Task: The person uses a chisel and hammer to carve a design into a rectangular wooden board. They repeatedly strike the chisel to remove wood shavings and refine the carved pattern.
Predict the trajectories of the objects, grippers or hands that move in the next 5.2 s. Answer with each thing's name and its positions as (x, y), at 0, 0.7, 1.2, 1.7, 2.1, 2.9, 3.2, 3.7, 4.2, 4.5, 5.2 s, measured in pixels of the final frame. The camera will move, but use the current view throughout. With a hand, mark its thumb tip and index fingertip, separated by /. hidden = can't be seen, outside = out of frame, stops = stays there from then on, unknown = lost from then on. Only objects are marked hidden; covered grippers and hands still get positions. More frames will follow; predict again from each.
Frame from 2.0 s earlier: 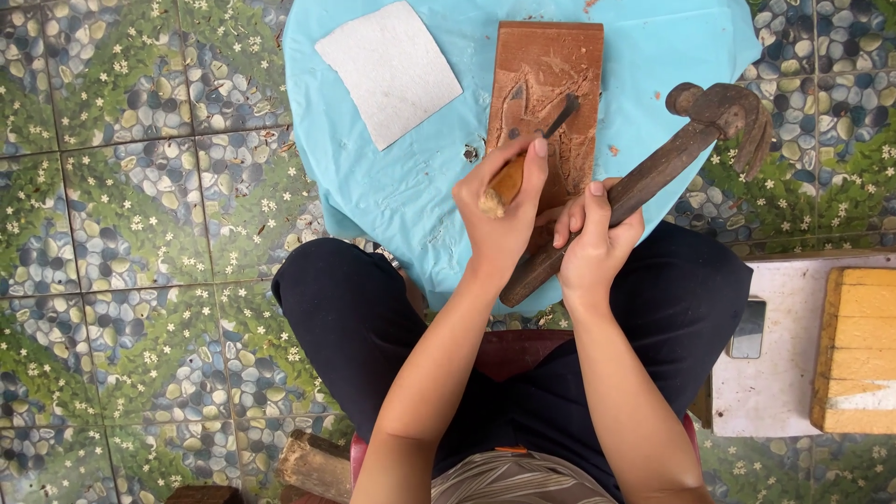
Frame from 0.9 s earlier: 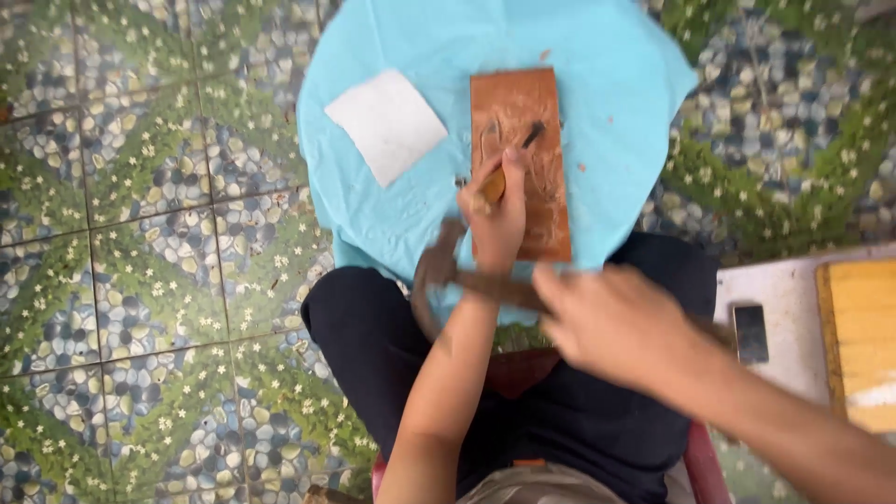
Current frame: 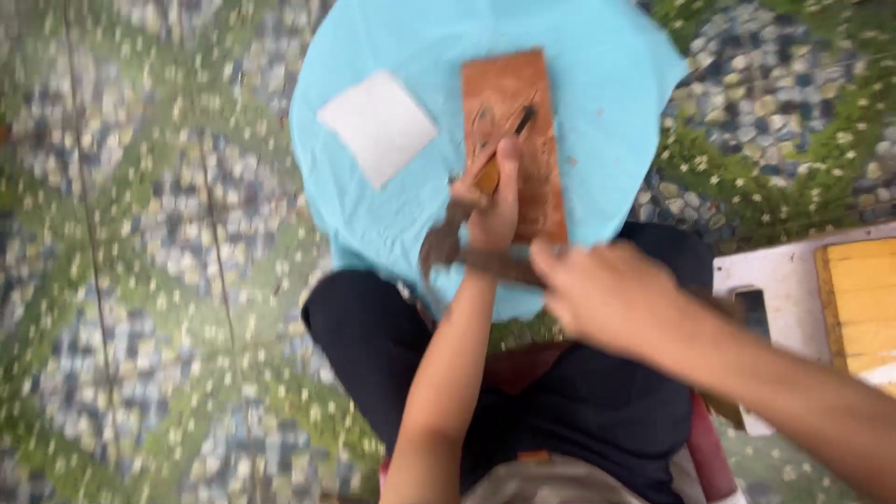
claw hammer: (515, 267) (616, 164) (601, 168) (592, 167) (589, 168) (499, 341) (518, 278) (520, 283) (609, 87) (567, 87) (590, 74)
left hand: (512, 146)/(509, 133) (505, 147)/(522, 148) (488, 143)/(509, 154) (479, 144)/(499, 155) (487, 140)/(510, 151) (493, 147)/(514, 158) (496, 148)/(517, 158) (510, 148)/(529, 151) (509, 142)/(523, 158) (514, 133)/(525, 150) (502, 133)/(518, 149)
right hand: (553, 302)/(537, 262) (581, 165)/(573, 195) (566, 172)/(555, 196) (560, 173)/(551, 187) (558, 172)/(551, 185) (530, 361)/(515, 317) (547, 305)/(534, 279) (536, 305)/(537, 292) (569, 105)/(579, 100) (537, 100)/(549, 104) (564, 75)/(578, 84)

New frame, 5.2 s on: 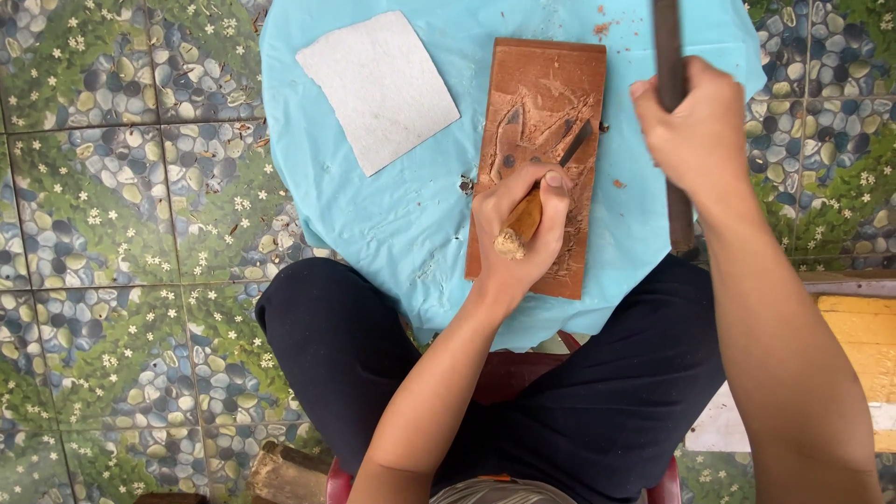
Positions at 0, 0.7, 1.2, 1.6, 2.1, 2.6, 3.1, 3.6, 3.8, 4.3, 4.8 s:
wooden-handled chisel: (533, 202) (528, 194) (531, 204) (540, 201) (552, 211) (551, 192) (601, 2) (547, 33) (539, 12) (462, 74) (390, 180)
claw hammer: (672, 91) (635, 202) (558, 361) (546, 334) (558, 354) (660, 201) (641, 183) (647, 174) (647, 173) (677, 175) (763, 253)
left hand: (554, 175)/(567, 197) (539, 163)/(566, 171) (540, 171)/(571, 183) (560, 179)/(573, 191) (562, 187)/(589, 188) (572, 166)/(587, 174) outside/(616, 40) (576, 40)/(568, 79) (556, 5)/(554, 44) (541, 10)/(506, 63) (428, 160)/(389, 164)
right hand: (638, 84)/(652, 100) (587, 210)/(607, 211) (573, 373)/(587, 359) (576, 380)/(568, 336) (573, 394)/(574, 359) (653, 185)/(612, 203) (624, 187)/(590, 201) (627, 183)/(592, 194) (626, 184)/(594, 194) (668, 189)/(633, 192) (810, 231)/(787, 203)

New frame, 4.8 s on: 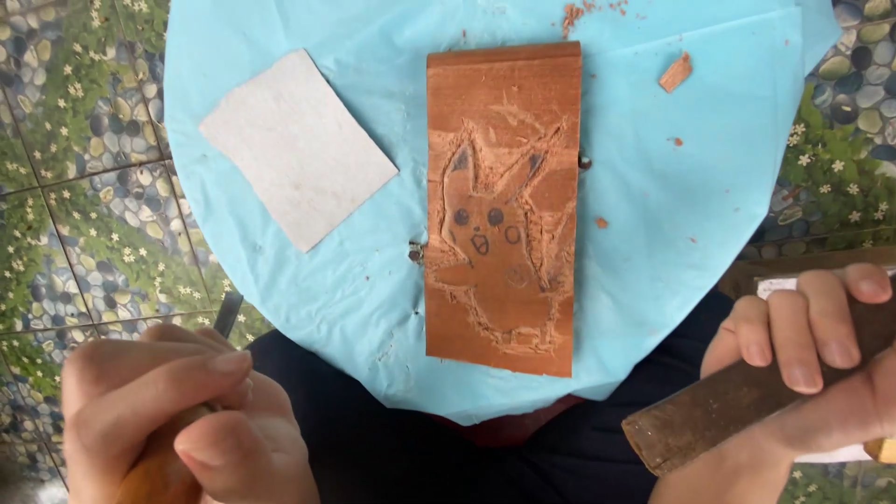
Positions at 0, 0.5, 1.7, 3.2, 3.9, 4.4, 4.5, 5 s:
wooden-handled chisel: (171, 448) (326, 360) (471, 356) (462, 256) (468, 245) (516, 211) (515, 211) (492, 243)
claw hammer: (826, 364) (781, 309) (674, 266) outside outside outside outside outside
left hand: (209, 424)/(217, 365) (393, 285)/(395, 278) (543, 360)/(507, 364) (551, 270)/(459, 244) (517, 289)/(543, 274) (579, 227)/(559, 228) (587, 226)/(514, 224) (556, 274)/(491, 239)
right hand: outside/(868, 288) (813, 298)/(759, 279) (622, 278)/(619, 296) outside outside outside outside outside

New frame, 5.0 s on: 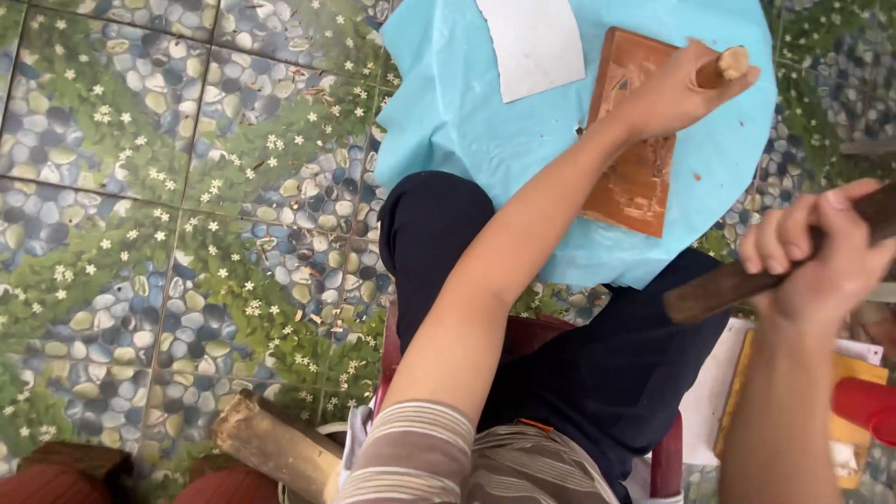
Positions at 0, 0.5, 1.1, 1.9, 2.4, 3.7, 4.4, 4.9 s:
wooden-handled chisel: (707, 77) (650, 102) (707, 69) (707, 72) (718, 80) (675, 58) (729, 91) (739, 80)
claw hammer: (854, 227) (736, 159) (745, 157) (787, 198) (884, 179) (739, 166) (739, 162) (888, 227)
left hand: (756, 82)/(694, 84) (713, 74)/(724, 71) (770, 47)/(706, 75) (745, 80)/(707, 87) (774, 66)/(705, 90) (730, 27)/(673, 74) (797, 69)/(721, 99) (802, 72)/(735, 100)
right hand: (825, 199)/(832, 211) (722, 147)/(683, 181) (722, 149)/(696, 167) (729, 204)/(737, 252) (789, 182)/(784, 228) (712, 157)/(692, 182) (707, 156)/(690, 185) (785, 218)/(777, 278)

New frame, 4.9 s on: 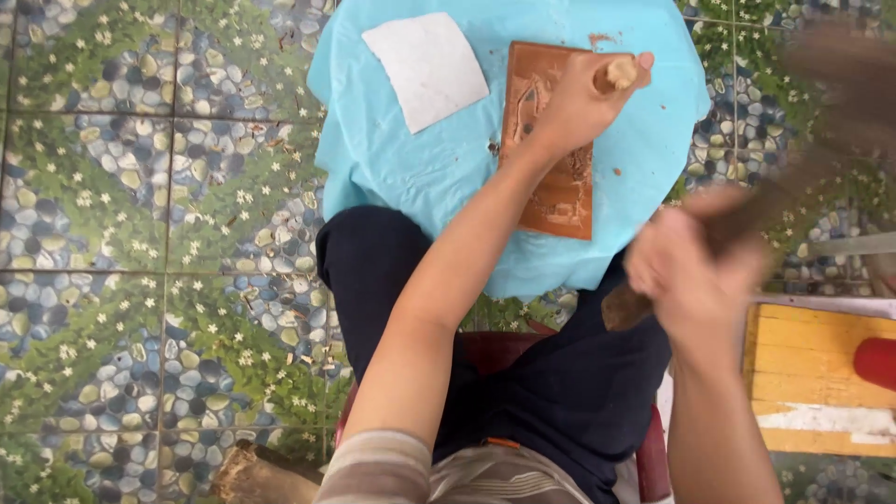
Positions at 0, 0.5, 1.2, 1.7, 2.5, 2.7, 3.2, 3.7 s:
wooden-handled chisel: (603, 81) (610, 74) (601, 73) (612, 37) (570, 55) (548, 59) (537, 71) outside
claw hammer: (756, 207) (782, 203) (673, 150) (641, 150) (643, 147) (643, 143) stops
left hand: (655, 65)/(609, 100) (645, 64)/(604, 87) (651, 57)/(614, 92) (663, 21)/(605, 51) (600, 95)/(574, 70) (572, 118)/(546, 71) (585, 116)/(537, 77) outside/(575, 17)
right hand: (666, 212)/(667, 274) (685, 199)/(691, 231) (635, 142)/(618, 194) (612, 145)/(599, 179) (613, 143)/(603, 167) stops

